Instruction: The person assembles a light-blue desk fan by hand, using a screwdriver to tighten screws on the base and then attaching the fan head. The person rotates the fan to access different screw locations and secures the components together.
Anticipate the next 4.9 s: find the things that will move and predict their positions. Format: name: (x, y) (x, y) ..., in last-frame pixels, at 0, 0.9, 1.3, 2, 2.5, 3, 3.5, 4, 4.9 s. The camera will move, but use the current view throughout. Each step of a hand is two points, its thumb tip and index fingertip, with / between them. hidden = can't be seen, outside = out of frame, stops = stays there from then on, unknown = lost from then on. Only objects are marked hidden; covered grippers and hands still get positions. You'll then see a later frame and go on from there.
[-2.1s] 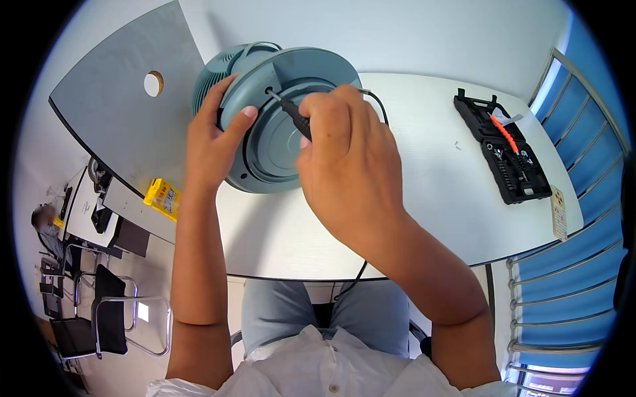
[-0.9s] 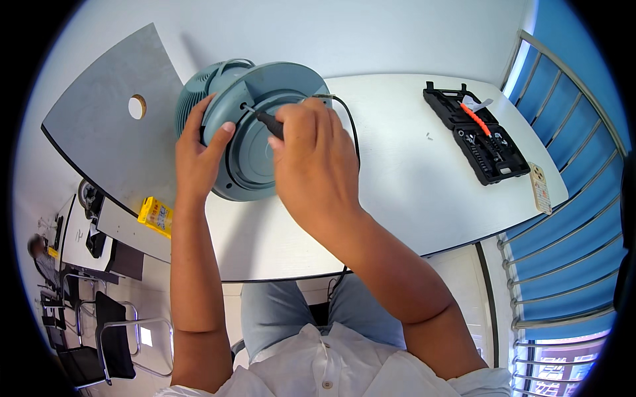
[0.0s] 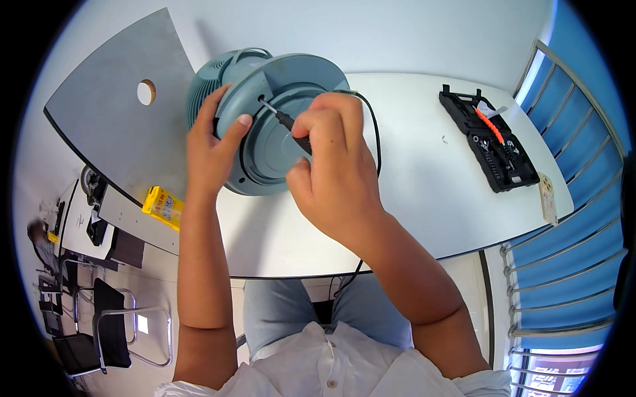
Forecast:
black-handled screwdriver: (289, 124) (279, 128) (284, 122) (275, 116) (275, 111) (274, 119) (275, 139) (261, 146) (274, 142)
left hand: (245, 115)/(232, 88) (239, 116)/(224, 90) (245, 113)/(231, 88) (238, 117)/(229, 94) (240, 116)/(230, 94) (238, 121)/(229, 94) (238, 129)/(215, 97) (231, 140)/(207, 103) (250, 141)/(256, 99)
right hand: (306, 152)/(302, 130) (284, 161)/(300, 148) (290, 149)/(298, 128) (282, 143)/(298, 125) (292, 138)/(292, 111) (274, 131)/(295, 126) (288, 160)/(296, 126) (268, 159)/(275, 153) (258, 145)/(286, 150)

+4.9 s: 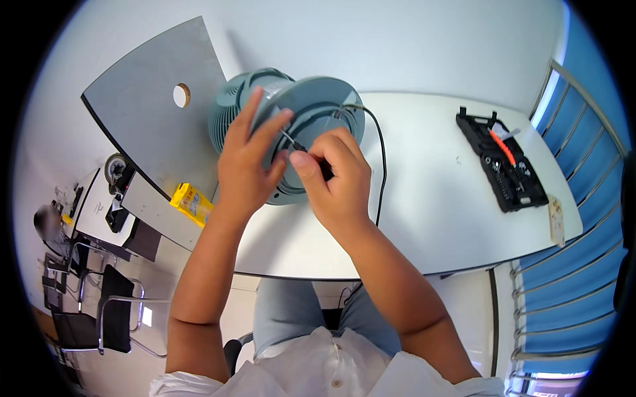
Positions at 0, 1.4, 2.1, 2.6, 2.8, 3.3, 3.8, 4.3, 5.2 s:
light-blue desk fan: (288, 132) (280, 134) (272, 133) (269, 133) (270, 133) (268, 133) (266, 133) (264, 133) (257, 135)
black-handled screwdriver: (304, 154) (306, 145) (328, 141) (330, 139) (328, 135) (335, 139) (335, 141) (330, 150) (330, 143)
left hand: (281, 151)/(289, 115) (287, 138)/(290, 82) (302, 136)/(301, 122) (303, 133)/(308, 115) (307, 129)/(313, 108) (310, 133)/(303, 124) (309, 134)/(297, 132) (305, 140)/(308, 124) (290, 143)/(301, 109)
right hand: (291, 155)/(313, 162) (323, 164)/(320, 153) (339, 135)/(344, 142) (341, 153)/(345, 137) (342, 132)/(347, 134) (340, 151)/(352, 145) (336, 152)/(346, 137) (339, 135)/(327, 156) (344, 132)/(334, 150)

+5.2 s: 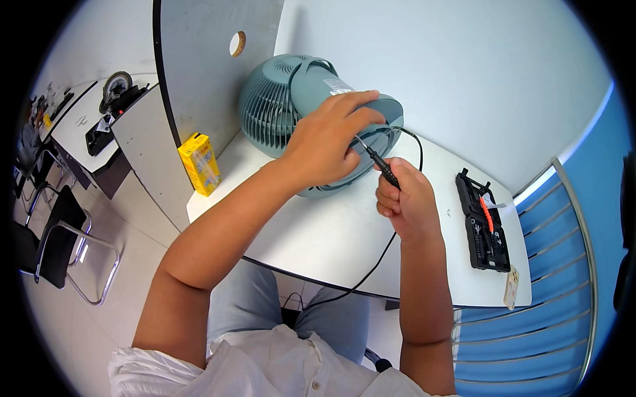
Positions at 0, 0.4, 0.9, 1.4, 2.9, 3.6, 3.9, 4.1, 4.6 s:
light-blue desk fan: (320, 124) (320, 126) (335, 132) (360, 143) (357, 142) (355, 141) (341, 132) (336, 129) (328, 123)
black-handled screwdriver: (381, 163) (368, 171) (408, 178) (394, 194) (383, 135) (376, 133) (383, 145) (374, 137) (379, 139)
left hand: (345, 146)/(374, 122) (333, 143)/(357, 93) (336, 144)/(357, 94) (360, 123)/(381, 87) (348, 115)/(372, 83) (343, 120)/(371, 88) (342, 124)/(370, 89) (344, 127)/(372, 92) (348, 126)/(375, 93)
right hand: (397, 159)/(381, 170) (364, 185)/(372, 177) (410, 193)/(409, 186) (389, 207)/(401, 195) (380, 153)/(385, 151) (378, 135)/(383, 140) (386, 157)/(398, 148) (384, 160)/(386, 153) (389, 146)/(390, 149)

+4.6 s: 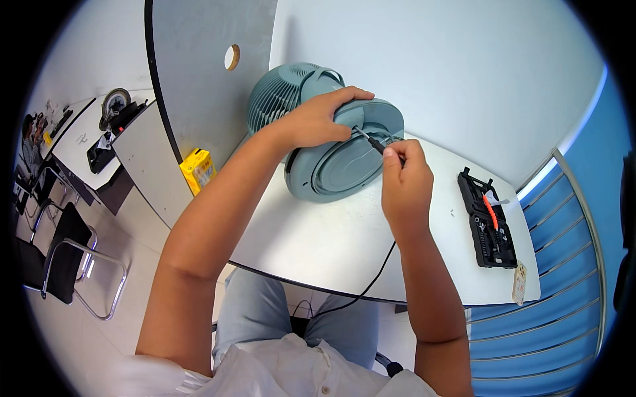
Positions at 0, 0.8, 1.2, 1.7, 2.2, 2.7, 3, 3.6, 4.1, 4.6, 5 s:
light-blue desk fan: (326, 132) (324, 136) (321, 141) (317, 136) (354, 141) (363, 148) (363, 148) (333, 150) (317, 149) (364, 141) (359, 139)
black-handled screwdriver: (378, 146) (354, 176) (447, 187) (402, 148) (427, 148) (461, 176) (455, 202) (450, 204) (455, 197) stops
left hand: (346, 134)/(371, 99) (319, 146)/(345, 99) (295, 169)/(300, 114) (284, 197)/(265, 148) (298, 172)/(282, 110) (330, 127)/(334, 105) (340, 141)/(336, 110) (285, 172)/(271, 134) (258, 188)/(247, 150) (359, 167)/(359, 115) (336, 156)/(339, 114)
right hand: (388, 152)/(389, 155) (371, 173)/(352, 175) (439, 184)/(433, 178) (390, 152)/(384, 147) (411, 153)/(413, 140) (447, 182)/(449, 184) (451, 209)/(454, 211) (450, 210)/(453, 209) (450, 202)/(455, 203) (445, 196)/(446, 195) (446, 196)/(446, 196)

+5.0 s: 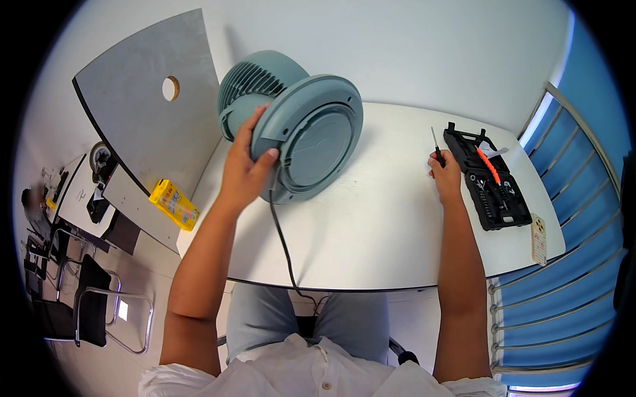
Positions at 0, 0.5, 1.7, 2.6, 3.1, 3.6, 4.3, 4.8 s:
light-blue desk fan: (292, 126) (299, 126) (311, 129) (255, 127) (243, 124) (234, 122) stops
black-handled screwdriver: (438, 154) (441, 152) (382, 164) (241, 182) (207, 166) (210, 165) (215, 169) (219, 170)
small silver screw: hidden hidden hidden (238, 156) (195, 146) (187, 150) stops
left hand: (272, 151)/(264, 109) (271, 114)/(294, 73) (274, 107)/(279, 78) (199, 163)/(191, 147) (198, 159)/(194, 143) stops
right hand: (430, 159)/(431, 159) (431, 159)/(434, 158) (385, 169)/(386, 164) (255, 170)/(246, 166) (215, 158)/(215, 156) (221, 157)/(209, 152) (224, 160)/(207, 146) (226, 165)/(211, 150)

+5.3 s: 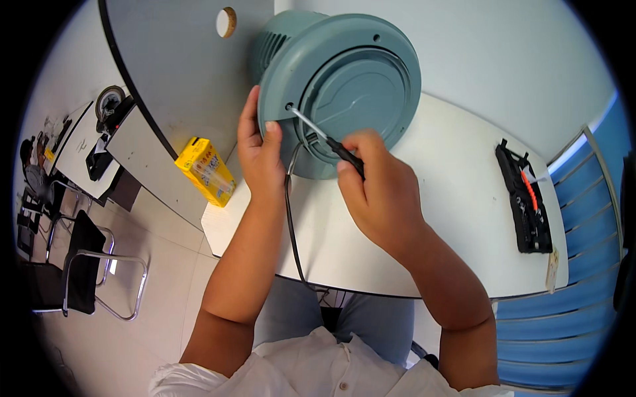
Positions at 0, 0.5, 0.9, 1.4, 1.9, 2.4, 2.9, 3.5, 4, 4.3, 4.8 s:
light-blue desk fan: (337, 93) (358, 107) (359, 107) (363, 108) (362, 96) (352, 91) (355, 87) (362, 95) (360, 95) (361, 95) (355, 92)
black-handled screwdriver: (335, 146) (372, 149) (360, 151) (345, 157) (374, 146) (350, 153) (342, 153) (347, 158) (350, 154) (340, 161) (350, 164)
left hand: (273, 116)/(256, 92) (300, 135)/(273, 98) (294, 144)/(280, 105) (336, 113)/(313, 69) (327, 92)/(297, 60) (302, 94)/(276, 67) (304, 98)/(269, 70) (316, 107)/(281, 75) (311, 106)/(276, 75) (312, 105)/(279, 74) (302, 103)/(274, 72)
right hand: (341, 166)/(350, 157) (388, 166)/(392, 156) (377, 171)/(383, 157) (361, 175)/(367, 160) (393, 166)/(396, 154) (374, 179)/(373, 167) (368, 183)/(368, 175) (369, 194)/(375, 189) (381, 179)/(383, 175) (363, 198)/(369, 186) (358, 185)/(370, 165)

